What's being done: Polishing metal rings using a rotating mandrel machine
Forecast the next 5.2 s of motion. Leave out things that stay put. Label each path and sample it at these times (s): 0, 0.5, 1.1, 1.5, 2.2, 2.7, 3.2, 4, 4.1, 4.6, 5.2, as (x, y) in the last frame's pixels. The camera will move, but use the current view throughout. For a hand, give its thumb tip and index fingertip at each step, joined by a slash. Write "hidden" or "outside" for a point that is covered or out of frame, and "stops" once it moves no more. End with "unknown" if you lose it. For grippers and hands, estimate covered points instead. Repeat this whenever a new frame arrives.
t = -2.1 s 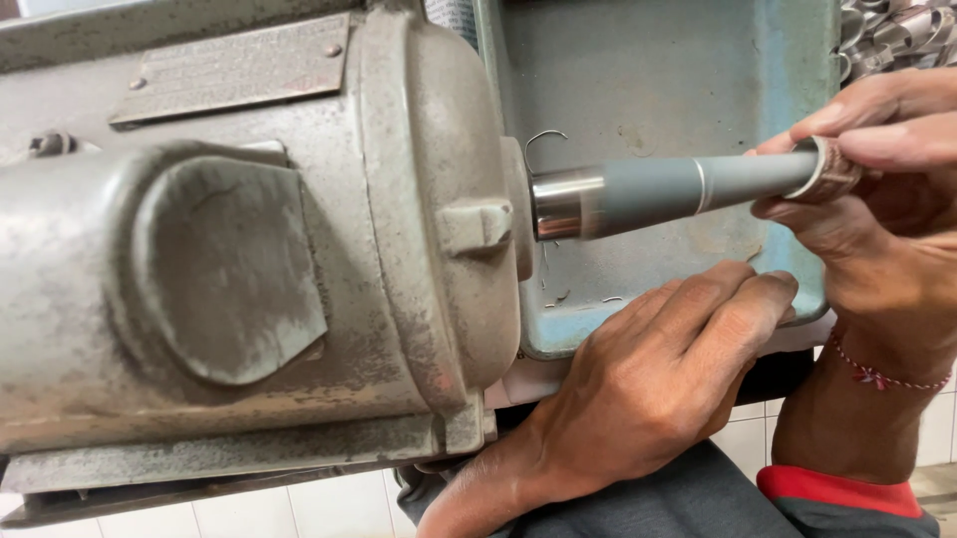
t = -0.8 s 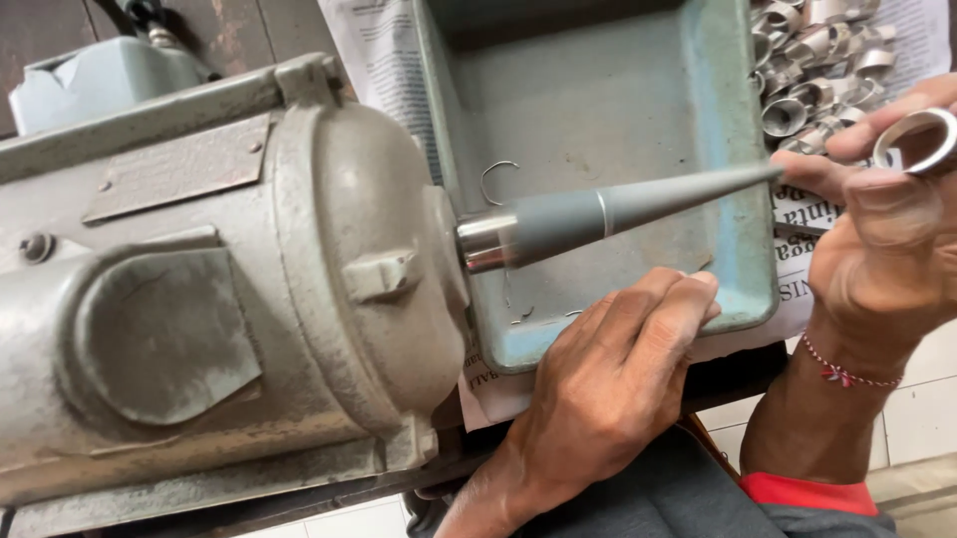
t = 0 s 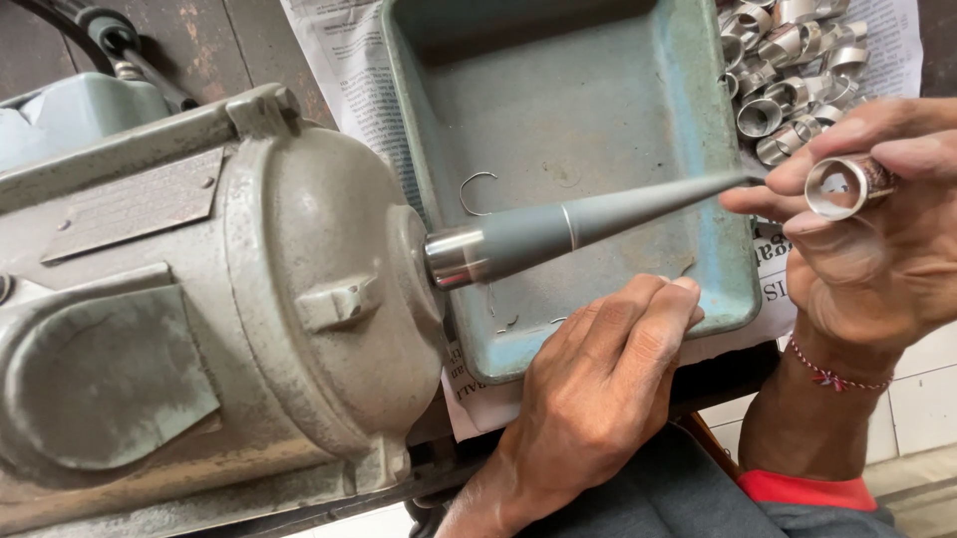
patterned silver ring: (846, 185) (845, 204) (767, 178) (775, 178) (816, 190) (765, 166) (699, 193) (685, 197) (688, 197) (678, 202) (686, 201)
left hand: (679, 313)/(687, 286) (668, 315)/(682, 287) (675, 313)/(688, 281) (678, 307)/(688, 282) (669, 319)/(687, 286) (666, 311)/(676, 289) (663, 310)/(671, 291) (669, 303)/(667, 294) (663, 307)/(668, 294) (667, 309)/(672, 289) (671, 310)/(673, 289)
right hand: (800, 217)/(892, 151) (802, 228)/(869, 166) (726, 179)/(802, 148) (744, 185)/(803, 150) (784, 214)/(837, 149) (739, 186)/(788, 125) (671, 219)/(695, 161) (657, 222)/(701, 173) (662, 225)/(703, 177) (654, 222)/(678, 171) (660, 225)/(696, 165)

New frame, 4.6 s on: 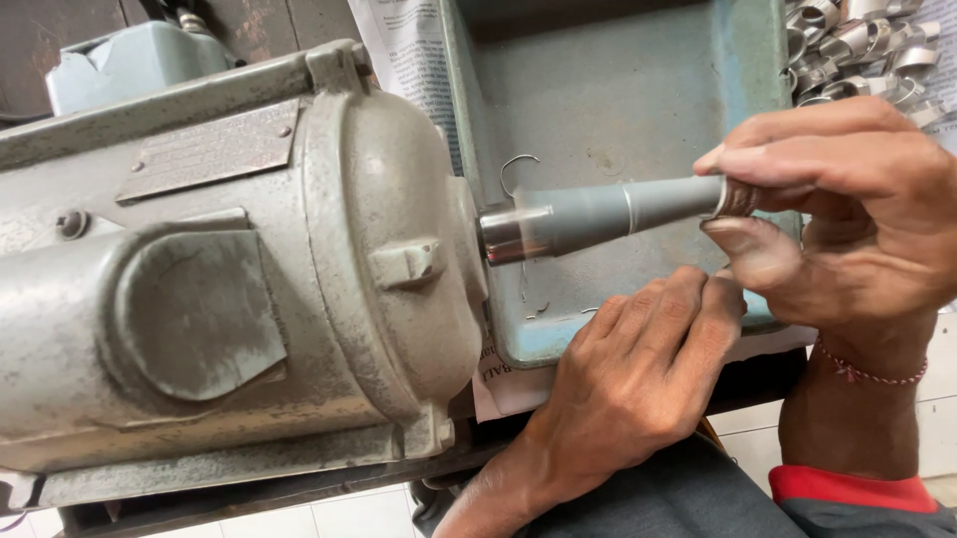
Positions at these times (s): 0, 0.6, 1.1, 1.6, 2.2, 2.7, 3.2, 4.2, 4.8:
patterned silver ring: (731, 199) (740, 199) (741, 198) (747, 197) (750, 196) (751, 190) (740, 190) (749, 186) (716, 195)
right hand: (704, 219)/(735, 167) (710, 221)/(755, 162) (711, 219)/(752, 157) (721, 218)/(755, 157) (722, 217)/(769, 159) (730, 213)/(767, 162) (709, 213)/(761, 160) (725, 208)/(778, 152) (694, 221)/(695, 163)

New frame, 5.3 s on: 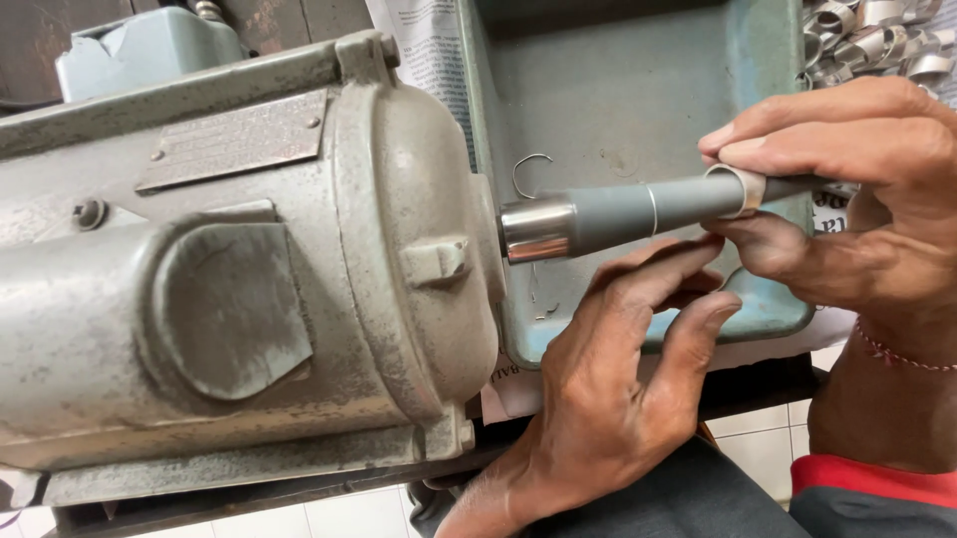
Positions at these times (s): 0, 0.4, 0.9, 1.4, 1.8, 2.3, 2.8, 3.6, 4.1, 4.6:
patterned silver ring: (737, 191) (744, 193) (722, 201) (724, 197) (712, 197) (719, 196) (712, 196) (737, 190) (887, 226) (865, 285)
left hand: (718, 307)/(703, 243) (720, 310)/(694, 241) (737, 308)/(707, 217) (723, 266)/(720, 184) (716, 255)/(706, 168) (730, 262)/(733, 187) (719, 256)/(723, 170) (731, 259)/(725, 155) (859, 337)/(846, 233) (859, 339)/(872, 278)
right hand: (723, 217)/(740, 152) (719, 195)/(751, 164) (695, 211)/(742, 164) (708, 216)/(726, 159) (700, 204)/(706, 156) (705, 210)/(721, 154) (703, 220)/(721, 160) (707, 205)/(740, 150) (859, 227)/(947, 204) (887, 272)/(901, 268)

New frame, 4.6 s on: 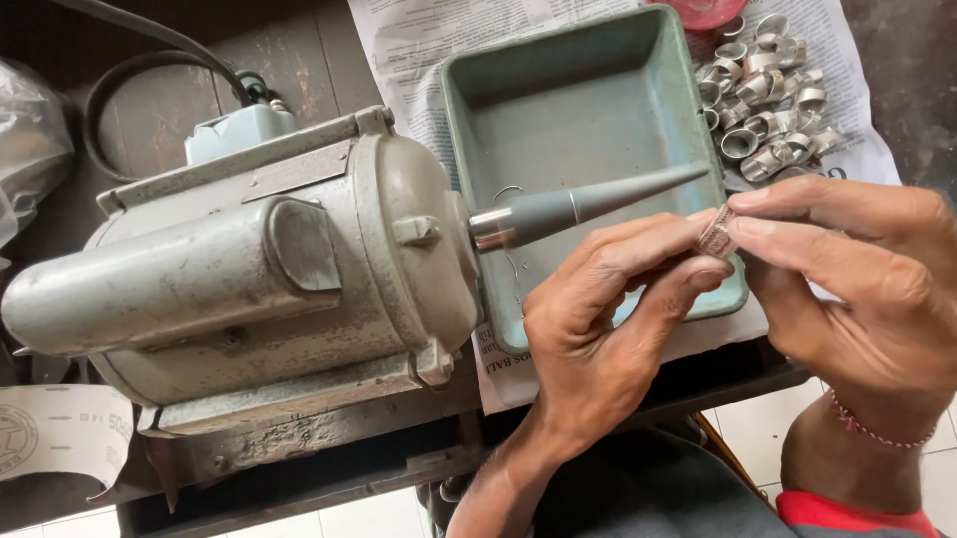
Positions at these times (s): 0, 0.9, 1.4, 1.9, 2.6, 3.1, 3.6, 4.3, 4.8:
patterned silver ring: (718, 236) (696, 224) (682, 224) (662, 237) (743, 227) (757, 167) (687, 182) (653, 191) (657, 194)
left hand: (711, 270)/(702, 223) (664, 254)/(670, 198) (666, 251)/(679, 206) (638, 257)/(650, 226) (690, 257)/(712, 232) (688, 261)/(710, 235) (669, 253)/(689, 239) (659, 253)/(667, 243) (661, 257)/(664, 248)
right hand: (744, 231)/(750, 226) (740, 232)/(737, 243) (726, 233)/(722, 231) (687, 248)/(694, 235) (736, 233)/(783, 208) (741, 184)/(788, 144) (679, 183)/(700, 151) (641, 189)/(666, 172) (643, 213)/(673, 168)

